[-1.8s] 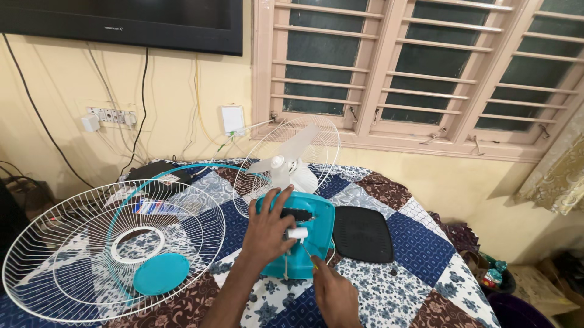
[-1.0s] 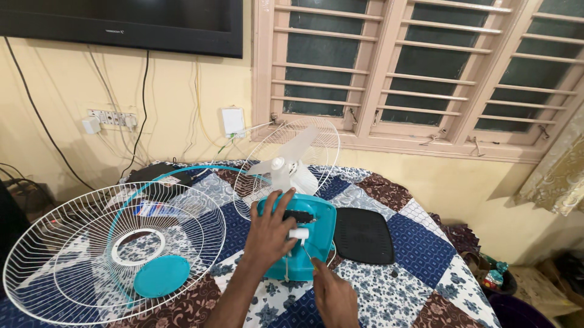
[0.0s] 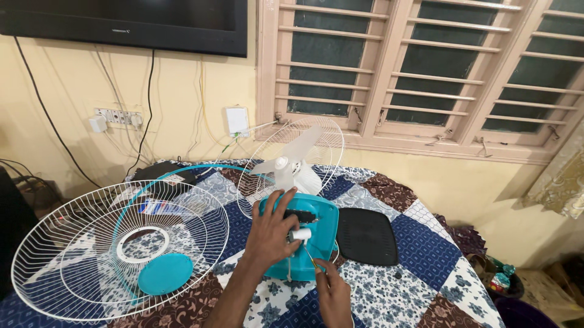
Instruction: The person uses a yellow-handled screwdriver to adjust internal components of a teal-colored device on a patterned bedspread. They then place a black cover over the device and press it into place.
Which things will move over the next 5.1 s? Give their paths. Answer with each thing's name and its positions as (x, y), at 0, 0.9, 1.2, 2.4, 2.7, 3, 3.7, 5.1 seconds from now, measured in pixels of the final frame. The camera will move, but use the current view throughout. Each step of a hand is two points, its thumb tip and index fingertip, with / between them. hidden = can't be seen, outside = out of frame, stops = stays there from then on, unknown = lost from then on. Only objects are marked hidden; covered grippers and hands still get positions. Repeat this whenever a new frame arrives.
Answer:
left hand: (297, 243)/(291, 232) (296, 236)/(294, 221) (295, 233)/(296, 202) (299, 239)/(294, 192) (299, 242)/(294, 192) (300, 240)/(294, 192) (302, 238)/(295, 192) (292, 263)/(282, 250)

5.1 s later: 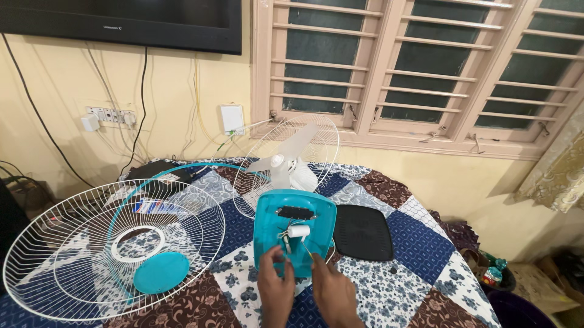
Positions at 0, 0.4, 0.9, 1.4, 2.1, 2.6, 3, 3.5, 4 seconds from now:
yellow-handled screwdriver: (313, 260) (308, 260) (307, 264) (317, 261) (296, 257) (301, 261) stops
left hand: (289, 260)/(279, 246) (288, 235)/(282, 225) (292, 239)/(283, 235) (308, 264)/(313, 262) (297, 261)/(303, 254) (300, 269)/(301, 260) (298, 272)/(299, 263) (299, 270)/(302, 260) (297, 269)/(307, 261)
right hand: (314, 268)/(315, 252) (309, 262)/(306, 257) (314, 264)/(303, 258) (322, 270)/(325, 264) (316, 264)/(317, 252) (329, 241)/(337, 221) (327, 240)/(326, 232) stops

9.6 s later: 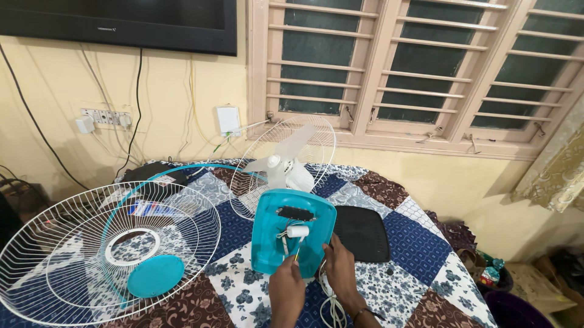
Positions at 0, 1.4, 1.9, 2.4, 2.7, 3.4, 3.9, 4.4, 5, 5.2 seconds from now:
left hand: (294, 262)/(296, 256) (293, 267)/(305, 261) stops

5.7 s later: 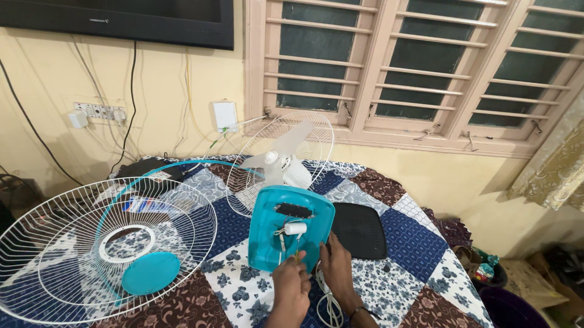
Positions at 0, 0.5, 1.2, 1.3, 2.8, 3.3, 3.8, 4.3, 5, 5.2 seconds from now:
yellow-handled screwdriver: (297, 254) (296, 252) (296, 249) (296, 249) (309, 270) (307, 263) (304, 259) (303, 258) (299, 251) (299, 252)
left hand: (294, 257)/(304, 255) (293, 255)/(304, 255) (296, 260)/(294, 261) (295, 263)/(292, 262) (298, 232)/(293, 181) (290, 230)/(288, 184) stops
right hand: (322, 243)/(322, 229) (322, 244)/(323, 229) (322, 244)/(324, 228) (322, 244)/(324, 228) (311, 273)/(301, 269) (306, 272)/(307, 260) (303, 264)/(302, 248) (302, 263)/(301, 246) (300, 259)/(299, 243) (299, 256)/(299, 243)

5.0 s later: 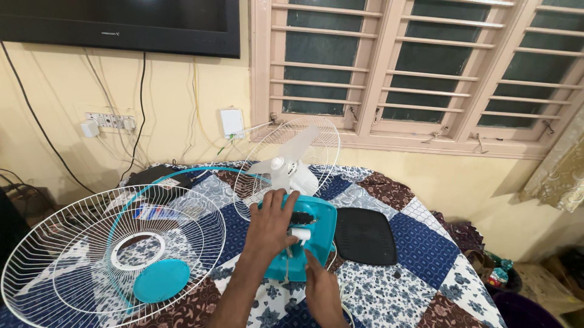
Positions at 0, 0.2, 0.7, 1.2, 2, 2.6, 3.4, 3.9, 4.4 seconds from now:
right hand: (308, 268)/(307, 251) (307, 265)/(306, 251) (314, 265)/(303, 261) (307, 267)/(308, 267) (307, 261)/(305, 266) (313, 273)/(313, 261) (317, 278)/(312, 254) (308, 271)/(309, 254) (308, 268)/(299, 261)

